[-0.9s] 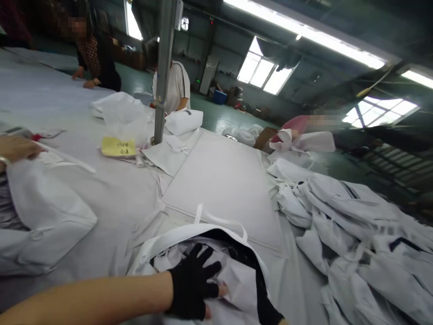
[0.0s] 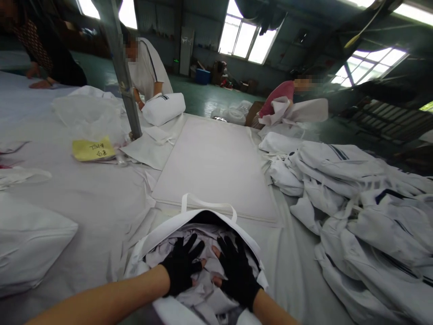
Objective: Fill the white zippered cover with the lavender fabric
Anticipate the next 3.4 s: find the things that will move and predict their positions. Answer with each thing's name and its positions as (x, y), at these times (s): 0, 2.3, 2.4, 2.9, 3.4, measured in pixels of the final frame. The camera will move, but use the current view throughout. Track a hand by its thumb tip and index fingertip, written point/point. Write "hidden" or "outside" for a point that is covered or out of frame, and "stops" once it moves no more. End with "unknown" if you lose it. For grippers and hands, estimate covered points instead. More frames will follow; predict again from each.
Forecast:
white zippered cover with handles: (200, 269) (218, 268) (220, 267) (222, 262) (224, 259)
lavender fabric: (206, 275) (220, 268) (224, 269) (232, 272) (237, 272)
left hand: (190, 285)/(207, 262) (203, 243)/(200, 222) (214, 227)/(216, 208) (211, 233)/(219, 228) (216, 235)/(232, 235)
right hand: (216, 280)/(215, 250) (232, 303)/(233, 303) (232, 300)/(230, 301) (262, 260)/(268, 244) (271, 257)/(265, 244)

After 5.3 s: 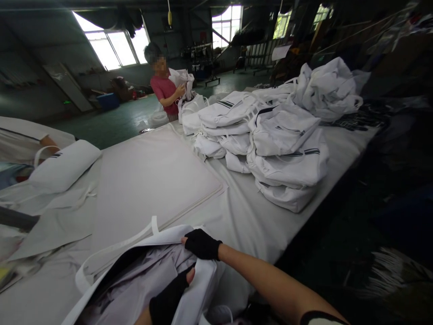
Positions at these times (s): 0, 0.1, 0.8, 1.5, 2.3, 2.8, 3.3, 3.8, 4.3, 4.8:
white zippered cover with handles: (145, 284) (144, 284) (128, 314) outside outside outside outside outside outside outside
lavender fabric: (139, 284) (137, 283) (114, 313) outside outside (108, 296) outside outside outside outside
left hand: (192, 272)/(201, 266) (194, 267)/(203, 261) (181, 309)/(187, 272) outside outside outside outside outside outside outside
right hand: (183, 239)/(193, 247) (184, 237)/(191, 246) (176, 232)/(185, 243) outside/(61, 317) outside outside outside outside outside outside

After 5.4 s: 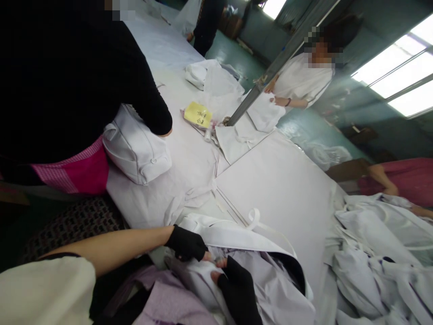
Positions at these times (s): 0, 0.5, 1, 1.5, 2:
white zippered cover with handles: (237, 271) (244, 274) (267, 296) (278, 318) (259, 297)
lavender fabric: (264, 284) (270, 279) (268, 292) (275, 319) outside
left hand: (212, 260)/(199, 260) (213, 269)/(208, 262) (293, 262)/(288, 241) (273, 282)/(285, 287) (250, 286)/(257, 287)
right hand: (217, 270)/(218, 268) (227, 277)/(232, 266) outside outside/(287, 311) outside

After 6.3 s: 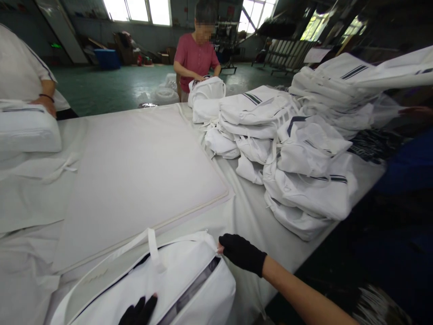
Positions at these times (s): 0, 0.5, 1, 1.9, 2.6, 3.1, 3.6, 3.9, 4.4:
white zippered cover with handles: (149, 289) (148, 291) (120, 323) outside outside outside outside outside (141, 308)
right hand: (221, 248)/(223, 252) (218, 247)/(226, 257) (194, 275)/(209, 281) (210, 258)/(227, 272) (203, 275)/(209, 288) (207, 278)/(216, 289) (198, 294)/(202, 304) (216, 291)/(214, 298) (219, 254)/(221, 256)

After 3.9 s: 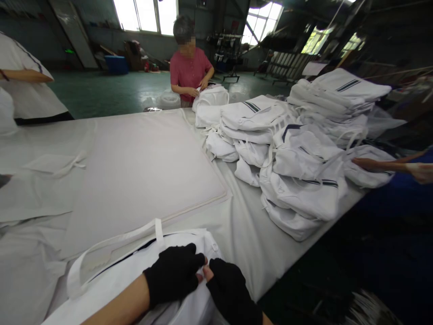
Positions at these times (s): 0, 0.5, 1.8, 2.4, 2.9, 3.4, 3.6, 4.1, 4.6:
white zippered cover with handles: (139, 291) (146, 281) (138, 307) outside outside outside outside outside outside
lavender fabric: (179, 290) (179, 290) (179, 290) (179, 290) (179, 290) (179, 290) (108, 313) (118, 288) hidden
left hand: (197, 274)/(202, 263) (195, 266)/(200, 258) (155, 285)/(140, 304) outside outside outside outside outside outside
right hand: (211, 266)/(209, 274) (215, 243)/(217, 245) (217, 229)/(215, 228) (204, 237)/(205, 236) unknown

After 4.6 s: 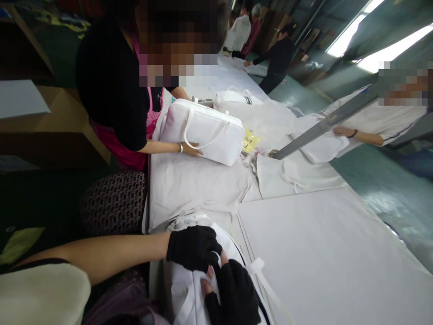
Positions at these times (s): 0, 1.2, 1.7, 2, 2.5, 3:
white zippered cover with handles: (216, 289) (207, 269) (203, 264) (202, 263) (197, 263) (190, 268)
left hand: (214, 274)/(215, 267) (207, 241)/(213, 222) (191, 222)/(193, 214) (188, 220)/(188, 221) (200, 235)/(189, 239) (186, 208)/(185, 213)
right hand: (206, 277)/(220, 253) (200, 255)/(215, 227) (197, 253)/(210, 226) (195, 254)/(209, 227) (192, 260)/(208, 228) (194, 236)/(196, 242)

